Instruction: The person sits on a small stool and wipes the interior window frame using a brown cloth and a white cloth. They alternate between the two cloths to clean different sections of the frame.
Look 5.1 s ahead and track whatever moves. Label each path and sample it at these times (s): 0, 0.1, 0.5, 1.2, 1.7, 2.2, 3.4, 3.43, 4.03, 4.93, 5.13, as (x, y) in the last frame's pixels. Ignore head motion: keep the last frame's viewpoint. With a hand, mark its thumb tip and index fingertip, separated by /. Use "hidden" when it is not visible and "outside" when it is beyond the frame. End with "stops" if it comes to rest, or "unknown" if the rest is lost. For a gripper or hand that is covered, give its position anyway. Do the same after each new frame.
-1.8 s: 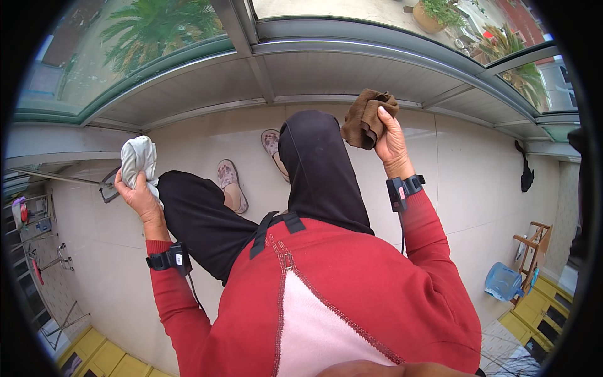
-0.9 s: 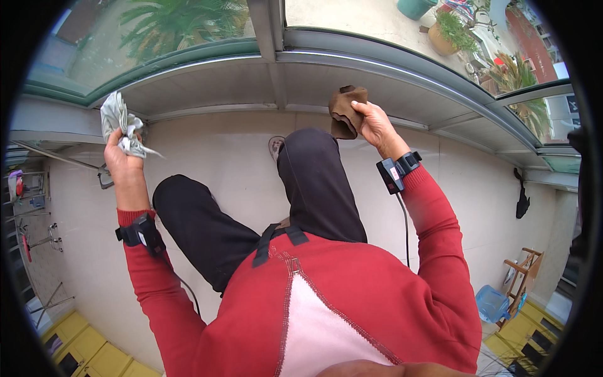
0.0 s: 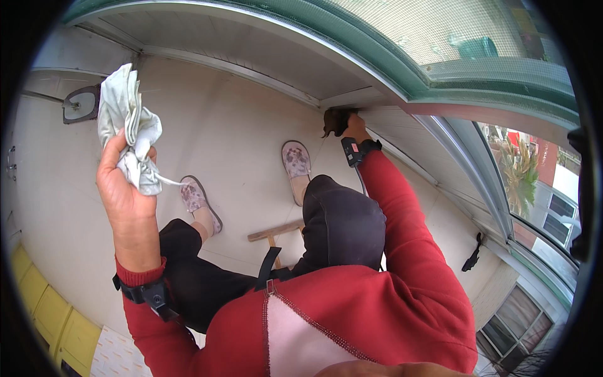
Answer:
brown cloth: (336, 121) (332, 123) (349, 124) (343, 128) (323, 92) (314, 100) (281, 76) (295, 86) (257, 62) (327, 81) (303, 85)
white cloth: (128, 127) (128, 143) (129, 142) (140, 129) (136, 147) (122, 166) (120, 168) (119, 169) (116, 171) (118, 164) (118, 169)
left hand: (120, 133)/(126, 120) (119, 146)/(124, 133) (119, 145)/(124, 134) (134, 132)/(129, 121) (127, 149)/(129, 137) (114, 170)/(116, 159) (113, 172)/(115, 156) (113, 173)/(115, 157) stops
right hand: (339, 126)/(340, 116) (336, 128)/(337, 119) (364, 112)/(360, 109) (347, 136)/(346, 121) (326, 108)/(325, 106) (313, 117)/(316, 116) (288, 96)/(286, 88) (296, 101)/(295, 94) (269, 83)/(268, 77) (328, 103)/(320, 92) (306, 101)/(305, 100)

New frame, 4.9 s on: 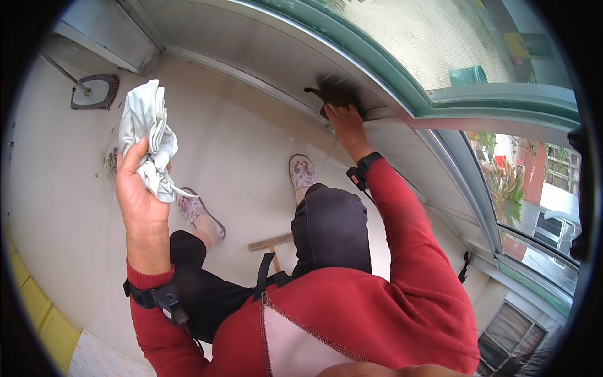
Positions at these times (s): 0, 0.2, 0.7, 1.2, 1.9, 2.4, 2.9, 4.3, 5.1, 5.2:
brown cloth: (337, 99) (313, 102) (227, 32) (285, 86) (302, 100) (267, 72) (281, 95) (392, 158) (402, 140) (396, 139)
white cloth: (149, 138) (148, 143) (149, 145) (148, 146) (141, 147) (139, 143) (137, 149) (142, 146) (147, 144) (151, 145)
left hand: (140, 139)/(145, 129) (140, 143)/(145, 135) (139, 145)/(144, 136) (140, 147)/(144, 135) (131, 150)/(135, 138) (128, 145)/(134, 137) (129, 151)/(135, 143) (139, 149)/(131, 137) (143, 149)/(141, 131) (147, 150)/(144, 130)
right hand: (336, 118)/(330, 108) (315, 116)/(313, 116) (233, 53)/(229, 45) (293, 102)/(286, 98) (306, 112)/(298, 107) (273, 86)/(263, 79) (288, 111)/(285, 105) (395, 159)/(398, 147) (418, 144)/(420, 141) (409, 144)/(410, 141)

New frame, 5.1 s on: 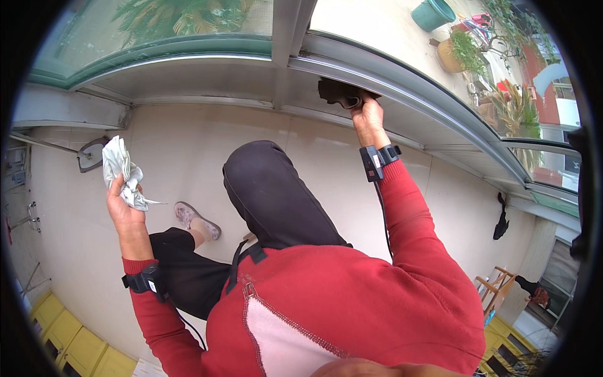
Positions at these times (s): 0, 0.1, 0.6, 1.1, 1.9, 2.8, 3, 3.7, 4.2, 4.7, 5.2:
brown cloth: (341, 93) (336, 96) (370, 139) (457, 113) (301, 81) (75, 216) (80, 240) (77, 174) (71, 154) (93, 145) (96, 156)
white cloth: (123, 172) (124, 171) (134, 165) (146, 164) (190, 205) (74, 241) (82, 268) (73, 195) (72, 175) (82, 165) (101, 175)
small wooden stool: (250, 238) (250, 238) (250, 238) (250, 238) (250, 238) (250, 238) (254, 239) (212, 231) (188, 231) stops
left hand: (120, 174)/(119, 166) (121, 174)/(119, 164) (113, 168)/(122, 146) (122, 164)/(133, 142) (165, 223)/(170, 156) (72, 252)/(68, 237) (81, 278)/(75, 262) (68, 200)/(70, 189) (68, 178)/(68, 164) (76, 167)/(76, 156) (90, 156)/(96, 140)
right hand: (358, 89)/(361, 85) (350, 93)/(353, 91) (381, 137)/(382, 125) (453, 119)/(458, 114) (316, 98)/(301, 74) (217, 240)/(230, 230) (272, 259)/(282, 262) (228, 264)/(235, 271) (127, 145)/(136, 145) (80, 138)/(85, 125) (86, 145)/(91, 136)

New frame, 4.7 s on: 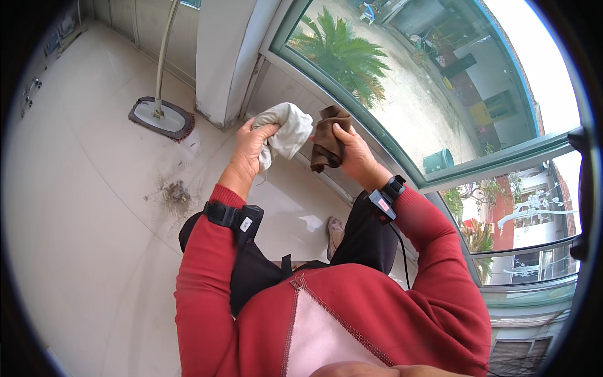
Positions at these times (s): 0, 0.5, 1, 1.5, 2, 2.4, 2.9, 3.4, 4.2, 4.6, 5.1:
brown cloth: (329, 139) (321, 147) (354, 156) (328, 141) (345, 160) (387, 186) (268, 82) (278, 78) (251, 111) (271, 88) (248, 88)
white cloth: (285, 131) (299, 161) (373, 152) (408, 165) (420, 209) (402, 227) (418, 211) (418, 226) (425, 235) (424, 230) (424, 228)
left hand: (280, 126)/(278, 116) (301, 136)/(301, 129) (366, 178)/(349, 144) (327, 133)/(332, 130) (350, 145)/(341, 144) (391, 175)/(392, 180) (280, 89)/(266, 80) (283, 84)/(269, 72) (255, 112)/(245, 109) (272, 90)/(261, 86) (254, 97)/(242, 92)
right hand: (334, 123)/(326, 116) (334, 134)/(321, 128) (358, 169)/(355, 152) (417, 176)/(421, 170) (426, 214)/(428, 189) (413, 227)/(398, 189) (422, 214)/(440, 203) (420, 232)/(432, 217) (429, 243)/(438, 226) (428, 238)/(435, 220) (427, 236)/(434, 217)

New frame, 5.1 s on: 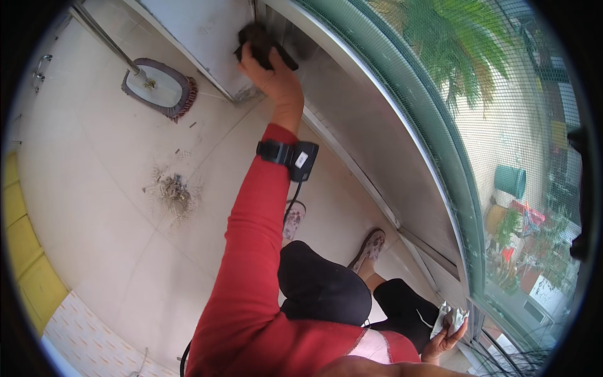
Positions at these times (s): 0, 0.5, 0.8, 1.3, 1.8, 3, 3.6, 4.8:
brown cloth: (263, 47) (318, 131) (291, 83) (293, 87) (366, 110) (337, 128) (328, 122) (335, 128)
left hand: (274, 62)/(250, 56) (315, 126)/(304, 112) (293, 80)/(285, 81) (300, 91)/(285, 83) (363, 116)/(340, 89) (340, 129)/(322, 118) (331, 119)/(313, 109) (332, 139)/(331, 121)

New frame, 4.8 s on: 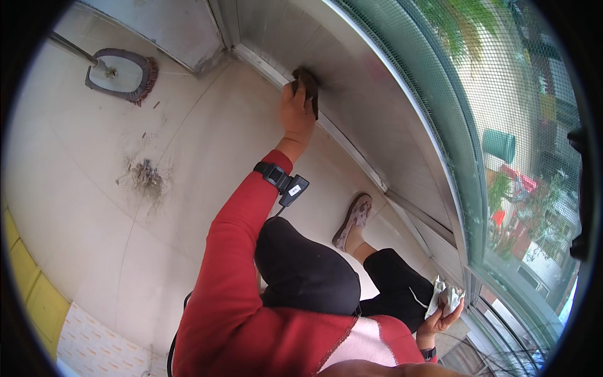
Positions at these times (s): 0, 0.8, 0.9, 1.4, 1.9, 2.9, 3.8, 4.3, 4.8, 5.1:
brown cloth: (306, 89) (272, 72) (275, 63) (272, 58) (274, 68) (253, 52) (305, 79) (287, 81) (255, 65) (310, 103)
left hand: (304, 100)/(302, 81) (272, 72)/(263, 58) (277, 70)/(268, 52) (270, 66)/(264, 45) (274, 78)/(270, 59) (254, 59)/(244, 46) (307, 85)/(287, 70) (292, 87)/(279, 78) (254, 69)/(246, 53) (314, 105)/(297, 92)

